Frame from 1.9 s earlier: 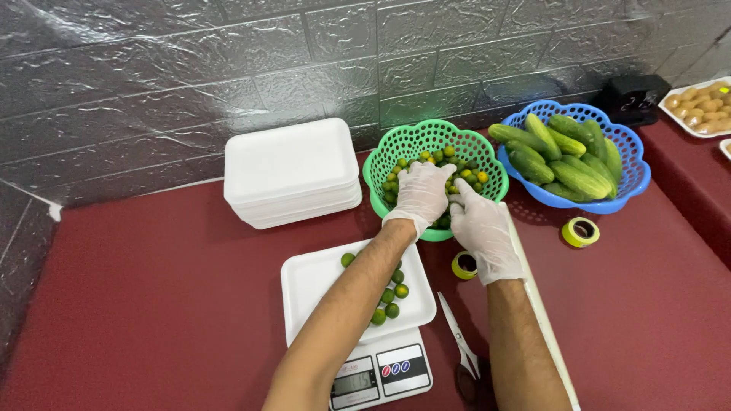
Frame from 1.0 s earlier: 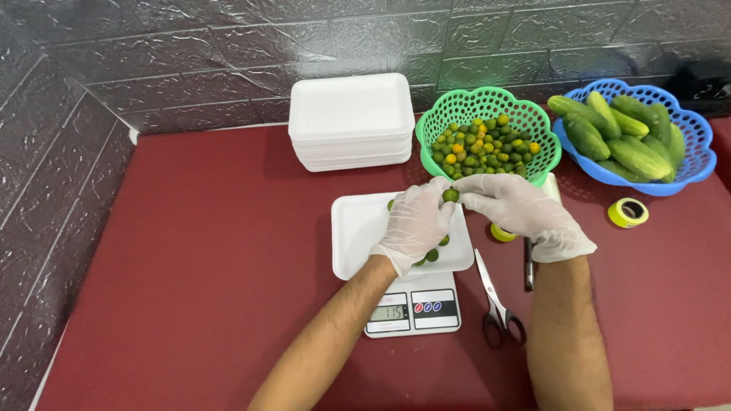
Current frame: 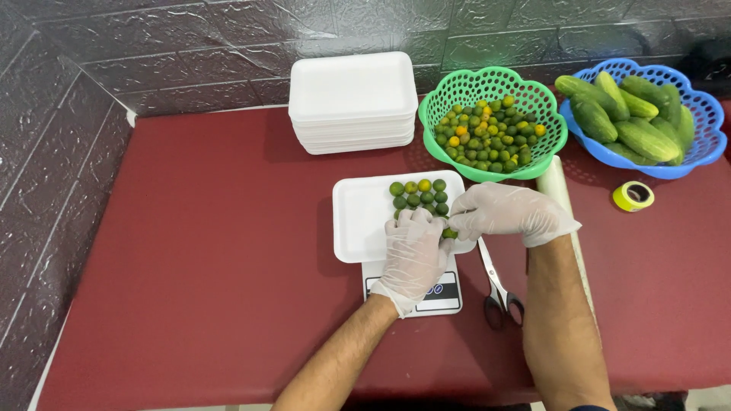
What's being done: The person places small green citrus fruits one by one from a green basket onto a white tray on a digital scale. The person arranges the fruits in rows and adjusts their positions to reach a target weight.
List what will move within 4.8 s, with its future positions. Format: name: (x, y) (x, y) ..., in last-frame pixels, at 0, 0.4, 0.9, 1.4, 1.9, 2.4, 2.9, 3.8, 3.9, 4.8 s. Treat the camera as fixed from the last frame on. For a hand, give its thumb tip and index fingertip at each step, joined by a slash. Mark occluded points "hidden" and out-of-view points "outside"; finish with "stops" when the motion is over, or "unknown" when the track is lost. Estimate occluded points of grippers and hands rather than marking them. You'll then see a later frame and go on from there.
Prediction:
small yellow-green citrus fruit: hidden hidden hidden hidden hidden hidden hidden (516, 131) (513, 134) (495, 155)
left hand: (447, 247)/(442, 232) (447, 248)/(440, 238) (446, 249)/(437, 240) (444, 248)/(437, 240) (456, 203)/(447, 200) (494, 129)/(505, 124) (506, 123)/(533, 91) (508, 136)/(517, 131) (507, 140)/(513, 132) (493, 166)/(498, 148)
right hand: (458, 226)/(450, 226) (455, 226)/(448, 227) (450, 226)/(444, 227) (457, 218)/(448, 218) (515, 144)/(505, 125) (558, 138)/(564, 115) (520, 158)/(529, 135) (514, 159)/(521, 140) (516, 158)/(522, 140) (499, 163)/(499, 145)

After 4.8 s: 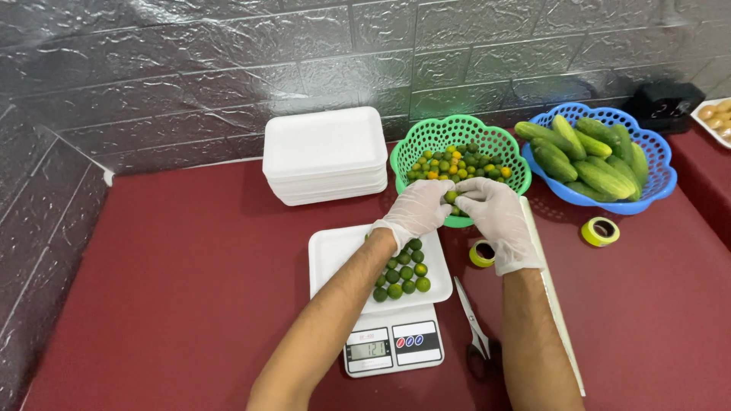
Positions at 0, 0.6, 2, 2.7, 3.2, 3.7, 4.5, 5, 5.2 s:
small yellow-green citrus fruit: (451, 196) (402, 215) (349, 237) stops
left hand: (450, 207)/(455, 190) (403, 223)/(406, 208) (349, 246)/(350, 237) (351, 248)/(351, 236) (352, 249)/(348, 238) (352, 252)/(347, 239) (440, 187)/(453, 166) (455, 183)/(460, 188) (452, 184)/(459, 190)
right hand: (455, 204)/(454, 187) (412, 224)/(403, 209) (377, 243)/(359, 236) (379, 248)/(358, 236) (383, 240)/(364, 231) (403, 216)/(382, 210) (463, 202)/(460, 178) (458, 205)/(453, 184) (463, 202)/(454, 181)

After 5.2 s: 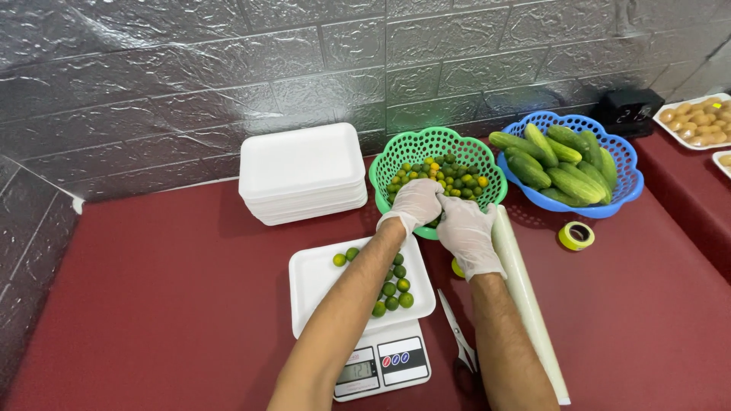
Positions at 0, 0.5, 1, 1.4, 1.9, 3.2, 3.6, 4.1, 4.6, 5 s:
small green citrus fruit: hidden (419, 193) (369, 223) (350, 252) (346, 269) (348, 271) (346, 273) (343, 275) stops
left hand: (437, 198)/(444, 204) (421, 202)/(424, 188) (372, 232)/(373, 215) (349, 264)/(351, 247) (344, 281)/(344, 269) (343, 285)/(336, 273) (343, 269)/(333, 267) (421, 198)/(426, 192) (450, 187)/(473, 169) (467, 195)/(481, 188)
right hand: (448, 216)/(439, 195) (438, 204)/(424, 187) (380, 233)/(358, 218) (364, 257)/(343, 248) (356, 268)/(346, 267) (365, 270)/(354, 270) (385, 238)/(369, 229) (466, 201)/(465, 182) (477, 210)/(483, 181) (473, 209)/(475, 182)

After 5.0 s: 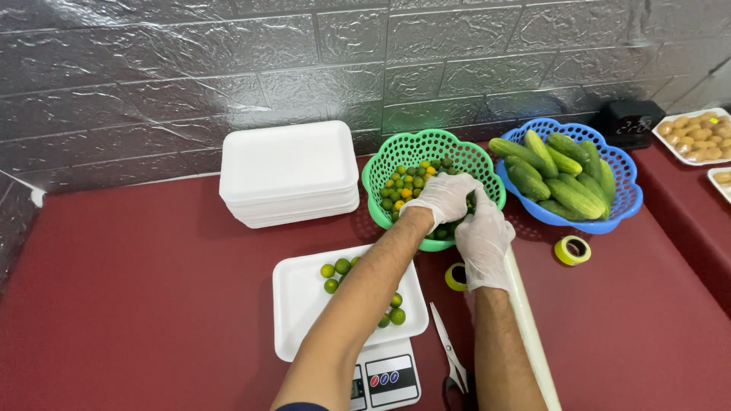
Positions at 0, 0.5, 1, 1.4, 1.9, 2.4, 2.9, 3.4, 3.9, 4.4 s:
small yellowish citrus fruit: hidden hidden hidden hidden hidden hidden hidden (442, 211) (413, 209) (350, 244)
left hand: (465, 203)/(480, 196) (447, 204)/(460, 197) (462, 208)/(469, 202) (447, 212)/(462, 203) (437, 220)/(449, 219) (425, 222)/(444, 222) (411, 218)/(439, 209) (411, 219)/(435, 212) (405, 218)/(414, 200) (348, 256)/(345, 239)
right hand: (470, 218)/(474, 189) (468, 218)/(472, 191) (467, 219)/(465, 195) (465, 217)/(465, 202) (450, 222)/(452, 213) (444, 229)/(443, 217) (449, 221)/(442, 211) (449, 214)/(437, 200) (417, 220)/(413, 194) (357, 252)/(348, 233)

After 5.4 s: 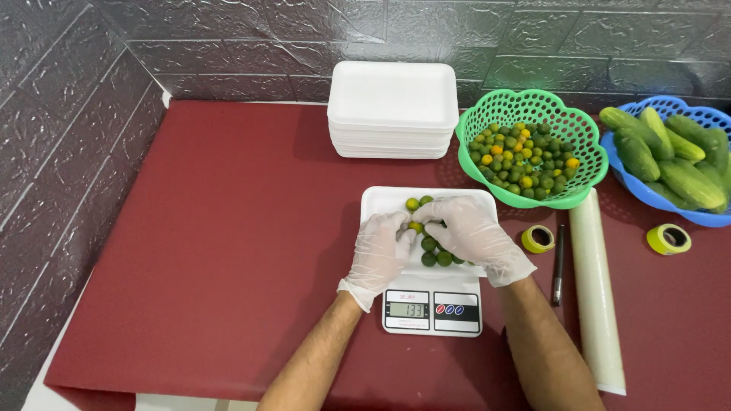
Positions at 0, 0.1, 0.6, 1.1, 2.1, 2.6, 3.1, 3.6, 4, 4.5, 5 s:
small green citrus fruit: hidden hidden hidden hidden hidden hidden hidden hidden hidden (519, 154) (493, 158)
left hand: (414, 234)/(413, 222) (412, 236)/(411, 222) (410, 238)/(404, 226) (409, 238)/(404, 228) (408, 240)/(404, 229) (445, 199)/(443, 192) (512, 165)/(522, 161) (520, 169)/(532, 151) (509, 166)/(530, 156) (510, 157)/(529, 138) (488, 166)/(501, 140)
right hand: (428, 229)/(423, 222) (428, 228)/(421, 222) (425, 230)/(416, 232) (425, 227)/(416, 230) (449, 205)/(439, 200) (558, 166)/(553, 153) (540, 180)/(540, 166) (539, 183)/(538, 158) (541, 185)/(539, 157) (535, 179)/(527, 152) (515, 172)/(501, 149)

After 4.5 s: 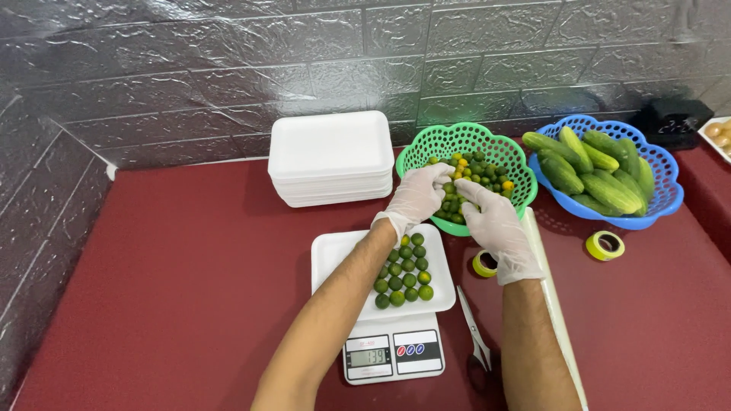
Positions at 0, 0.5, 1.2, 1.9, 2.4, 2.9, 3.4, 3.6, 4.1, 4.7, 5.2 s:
small green citrus fruit: (449, 188) (418, 199) (370, 243) (355, 280) (358, 286) (358, 286) (359, 284) (357, 283) (358, 285) hidden hidden
left hand: (441, 192)/(455, 173) (418, 206)/(424, 181) (373, 251)/(374, 228) (356, 288)/(356, 269) (358, 291)/(359, 277) (356, 290)/(358, 278) (356, 293)/(353, 276) (357, 294)/(353, 277) (353, 289)/(352, 276) (435, 204)/(447, 192) (453, 204)/(454, 190)
right hand: (466, 209)/(455, 186) (436, 211)/(421, 192) (389, 245)/(372, 230) (363, 285)/(354, 281) (366, 289)/(362, 285) (366, 290)/(364, 287) (371, 269)/(366, 263) (375, 265)/(368, 258) (455, 205)/(447, 192) (463, 210)/(465, 196) (459, 208)/(460, 199)

